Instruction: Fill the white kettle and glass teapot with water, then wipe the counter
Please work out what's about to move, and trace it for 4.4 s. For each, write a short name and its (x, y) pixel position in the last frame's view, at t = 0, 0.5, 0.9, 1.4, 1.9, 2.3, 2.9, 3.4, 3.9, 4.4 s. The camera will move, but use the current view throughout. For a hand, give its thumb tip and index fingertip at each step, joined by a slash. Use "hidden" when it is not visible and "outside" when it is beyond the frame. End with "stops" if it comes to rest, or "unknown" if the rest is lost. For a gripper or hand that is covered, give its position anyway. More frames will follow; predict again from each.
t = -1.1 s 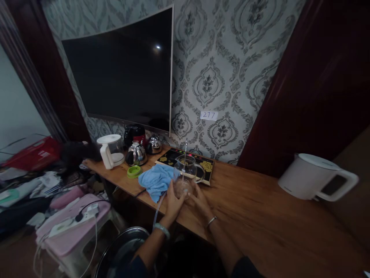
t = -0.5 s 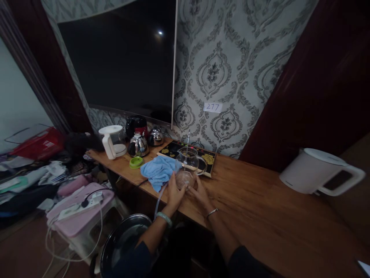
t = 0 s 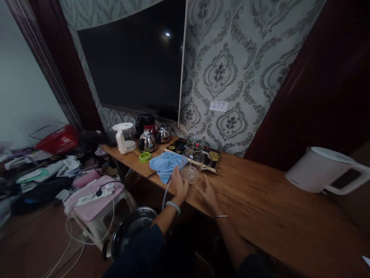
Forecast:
light blue cloth: (167, 164) (171, 164) (156, 155) (188, 192) (240, 196) (221, 196) (218, 195) (236, 198) stops
left hand: (185, 180)/(180, 166) (171, 169)/(166, 160) (144, 152)/(144, 149) (170, 180)/(164, 171) (216, 192)/(216, 174) (207, 194)/(211, 192) (206, 196)/(210, 194) (208, 197)/(209, 197) stops
right hand: (196, 187)/(202, 174) (197, 186)/(200, 177) (198, 185)/(200, 178) (201, 199)/(194, 189) (237, 186)/(237, 178) (210, 193)/(214, 179) (215, 192)/(211, 181) (233, 191)/(233, 183) stops

